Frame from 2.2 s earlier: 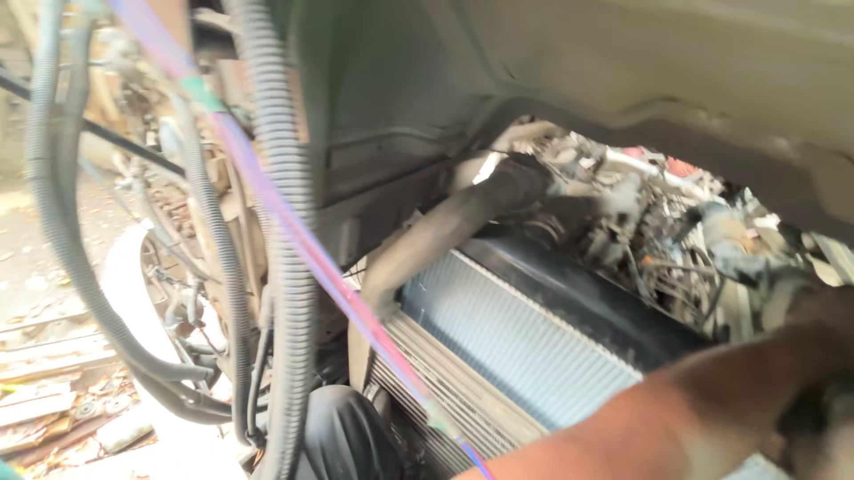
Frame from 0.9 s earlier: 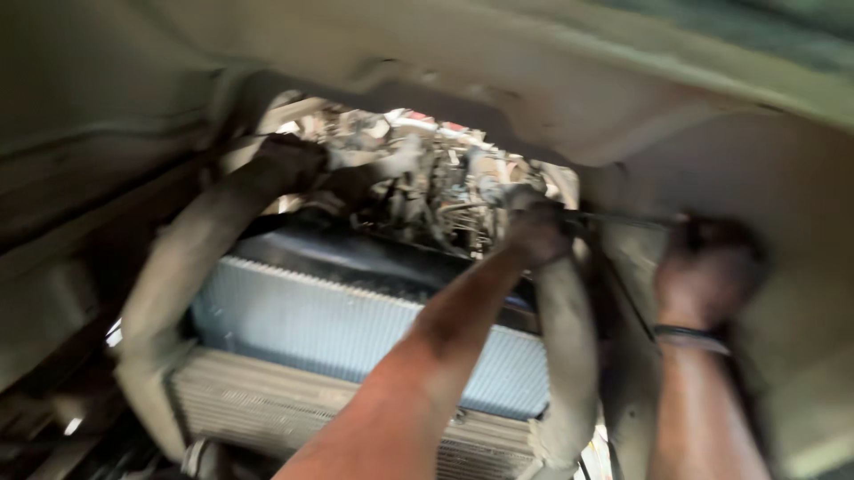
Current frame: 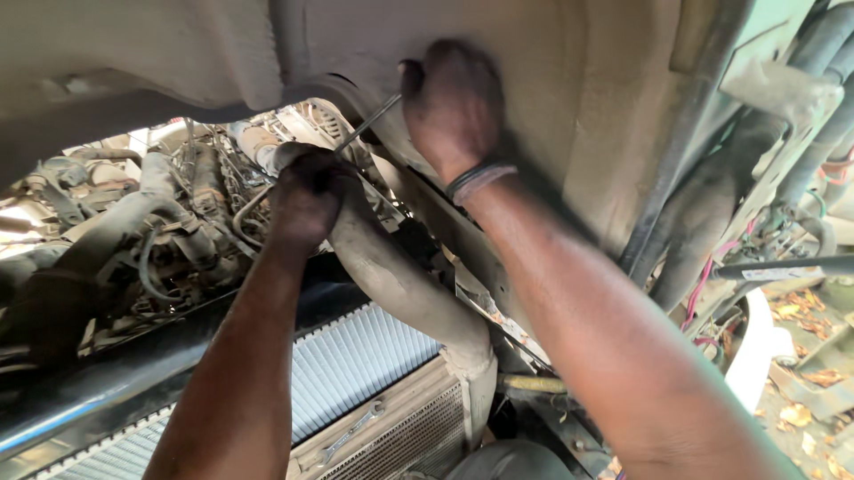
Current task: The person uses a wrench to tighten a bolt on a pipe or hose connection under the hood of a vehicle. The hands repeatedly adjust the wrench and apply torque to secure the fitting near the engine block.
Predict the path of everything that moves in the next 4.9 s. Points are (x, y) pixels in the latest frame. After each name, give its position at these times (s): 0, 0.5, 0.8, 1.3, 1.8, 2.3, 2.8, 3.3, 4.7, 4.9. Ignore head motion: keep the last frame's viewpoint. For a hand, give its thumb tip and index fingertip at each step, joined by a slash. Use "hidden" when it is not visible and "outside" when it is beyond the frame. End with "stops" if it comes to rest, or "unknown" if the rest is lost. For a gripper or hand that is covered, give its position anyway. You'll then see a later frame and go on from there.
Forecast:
long metal socket wrench: (379, 113) (369, 129) (372, 137) (379, 145) (337, 211) (337, 211) (337, 211) (329, 220) (361, 135) (359, 148)
left hand: (339, 178)/(340, 162) (335, 171)/(337, 156) (343, 173)/(340, 158) (339, 168)/(341, 152) (328, 159)/(336, 147) (347, 152)/(339, 149) (332, 146)/(320, 148) (324, 157)/(316, 156) (320, 167)/(328, 152) (308, 159)/(320, 147)
right hand: (404, 66)/(427, 78) (394, 98)/(414, 99) (395, 112)/(416, 112) (400, 140)/(424, 149) (334, 276)/(350, 283) (323, 262)/(324, 260) (329, 290)/(334, 284) (330, 278)/(336, 271) (390, 106)/(411, 113) (383, 145)/(408, 162)

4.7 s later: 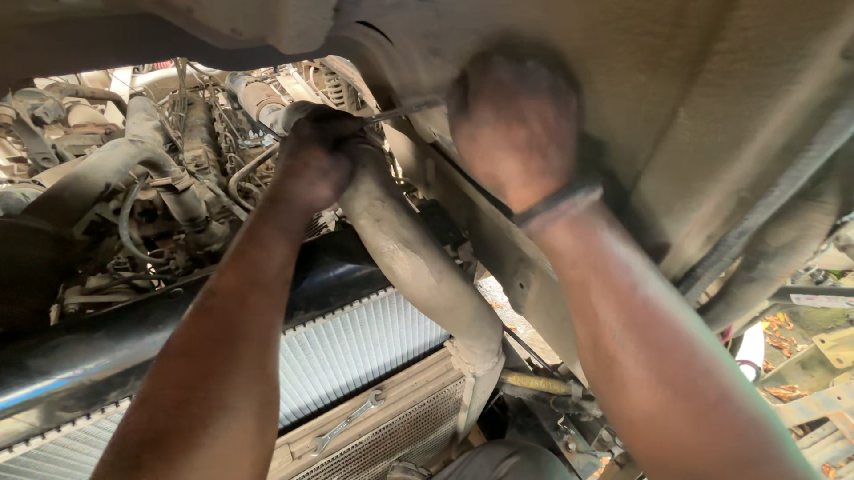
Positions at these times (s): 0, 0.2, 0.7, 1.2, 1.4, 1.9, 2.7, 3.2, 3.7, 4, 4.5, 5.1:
long metal socket wrench: (419, 108) (421, 121) (364, 195) (346, 199) (364, 202) (371, 197) (428, 84) (437, 100) (432, 82) (434, 92) (397, 173) (360, 190)
left hand: (353, 140)/(363, 125) (340, 130)/(354, 118) (334, 132)/(353, 115) (347, 144)/(343, 137) (352, 142)/(333, 132) (354, 139)/(330, 122) (355, 106)/(361, 117) (360, 137)/(361, 113) (364, 145)/(370, 126) (360, 146)/(369, 125) (355, 137)/(362, 131) (300, 100)/(311, 89)
right hand: (460, 78)/(478, 90) (451, 121)/(474, 144) (369, 259)/(382, 239) (355, 275)/(359, 278) (377, 274)/(385, 282) (370, 257)/(387, 266) (474, 68)/(482, 87) (475, 66)/(484, 84) (479, 37)/(493, 52) (471, 54)/(495, 71) (416, 213)/(432, 234) (350, 253)/(371, 266)

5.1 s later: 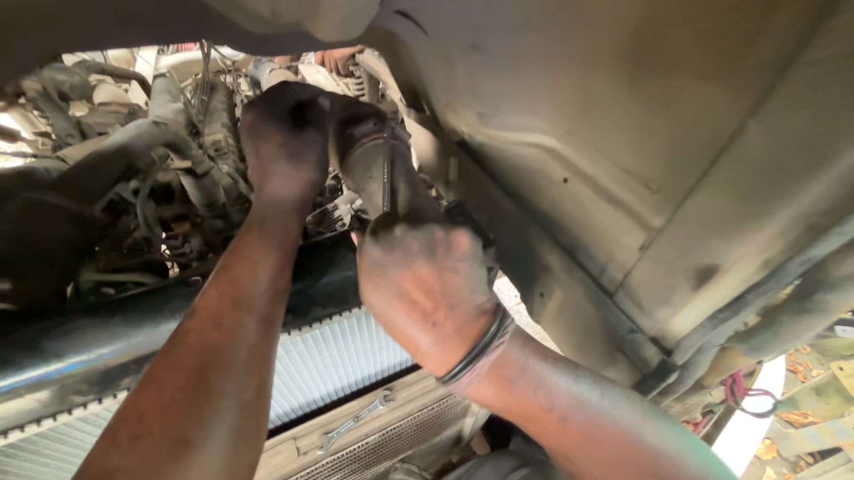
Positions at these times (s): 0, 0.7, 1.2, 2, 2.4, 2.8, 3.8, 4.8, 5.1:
long metal socket wrench: (387, 193) (394, 196) (399, 182) (387, 170) (399, 170) (406, 163) (464, 97) hidden hidden
left hand: (331, 100)/(343, 89) (320, 136)/(321, 128) (395, 230)/(413, 195) (417, 233)/(411, 198) (438, 246)/(427, 201) (426, 181)/(430, 170) (481, 113)/(466, 109) unknown
right hand: (373, 255)/(392, 269) (378, 237)/(412, 243) (427, 164)/(428, 171) (390, 138)/(380, 127) (392, 133)/(379, 126) (391, 134)/(386, 127) (402, 129)/(403, 111) stops

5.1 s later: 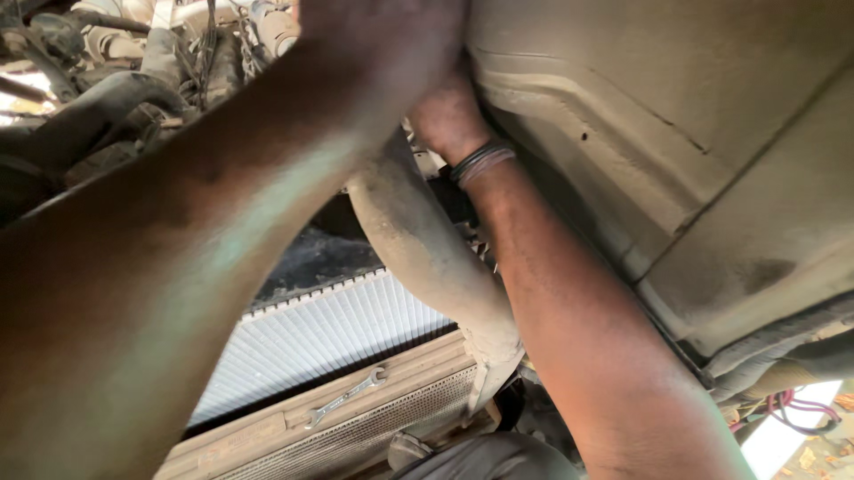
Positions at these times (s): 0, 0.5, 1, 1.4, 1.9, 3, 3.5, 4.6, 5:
long metal socket wrench: hidden hidden hidden (527, 32) (380, 96) hidden hidden (366, 121) (360, 130)
left hand: (451, 37)/(431, 39) (446, 41)/(424, 45) (450, 47)/(429, 51) (563, 16)/(542, 12) (447, 171)/(434, 155) (393, 82)/(374, 69) (345, 133)/(338, 119) (383, 186)/(370, 169) (379, 188)/(362, 193)
right hand: (404, 76)/(393, 51) (400, 73)/(396, 58) (407, 72)/(399, 47) (398, 65)/(384, 39) (387, 70)/(349, 59) (373, 89)/(351, 81) (383, 81)/(354, 64) (381, 84)/(359, 53) (371, 88)/(348, 66)

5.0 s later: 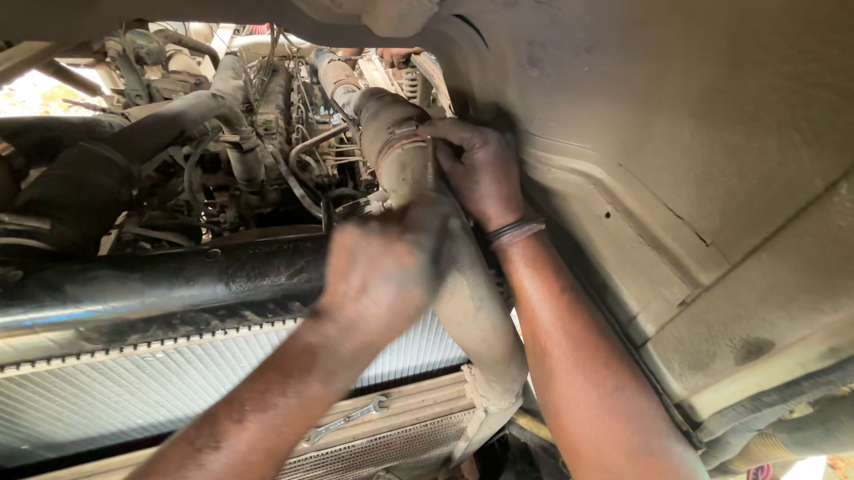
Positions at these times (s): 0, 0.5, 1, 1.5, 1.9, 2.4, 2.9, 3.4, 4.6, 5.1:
long metal socket wrench: (432, 180) (435, 191) (425, 185) (481, 134) (465, 142) (477, 152) (467, 126) (478, 123) (504, 97) (510, 117)
left hand: (449, 228)/(434, 230) (420, 263)/(439, 241) (428, 251)/(436, 238) (400, 137)/(409, 122) (403, 131)/(426, 117) (404, 140)/(419, 124) (400, 116)/(415, 152) (397, 115)/(402, 142) (431, 140)/(442, 119) (421, 137)/(443, 122)
right hand: (438, 147)/(425, 128) (438, 164)/(420, 151) (426, 181)/(396, 160) (455, 119)/(454, 125) (448, 137)/(439, 129) (455, 139)/(443, 130) (433, 118)/(429, 131) (450, 115)/(452, 131) (516, 71)/(504, 86) (538, 103)/(543, 108)

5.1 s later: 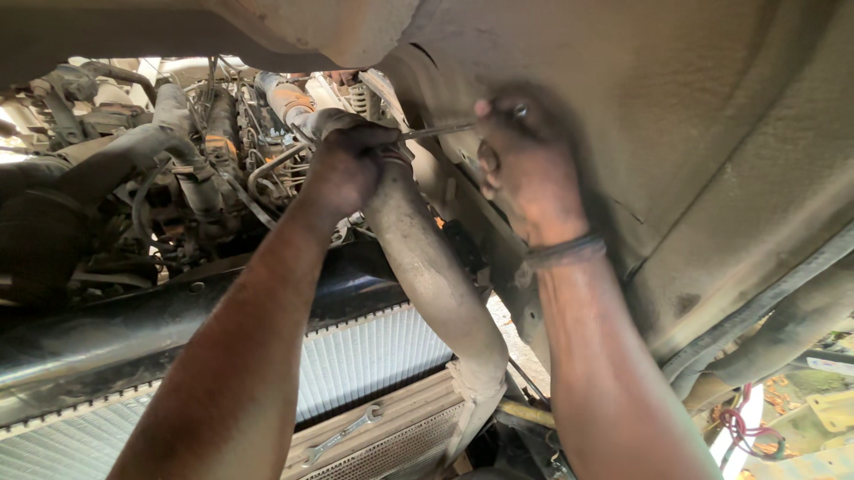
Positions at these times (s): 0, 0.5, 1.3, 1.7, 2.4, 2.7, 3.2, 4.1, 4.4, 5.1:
long metal socket wrench: (456, 128) (418, 194) (399, 199) (394, 201) (399, 191) (403, 198) (399, 193) (445, 110) stops
left hand: (377, 152)/(396, 136) (375, 149)/(391, 142) (413, 159)/(405, 141) (401, 156)/(400, 147) (385, 159)/(390, 142) (389, 159)/(389, 144) (383, 159)/(386, 149) stops
right hand: (479, 114)/(484, 118) (411, 231)/(416, 209) (595, 375)/(611, 272) (543, 364)/(576, 318) (388, 243)/(390, 227) (398, 236)/(395, 220) (392, 239)/(385, 224) (490, 87)/(479, 93) (488, 83)/(479, 91) (494, 89)/(481, 93)

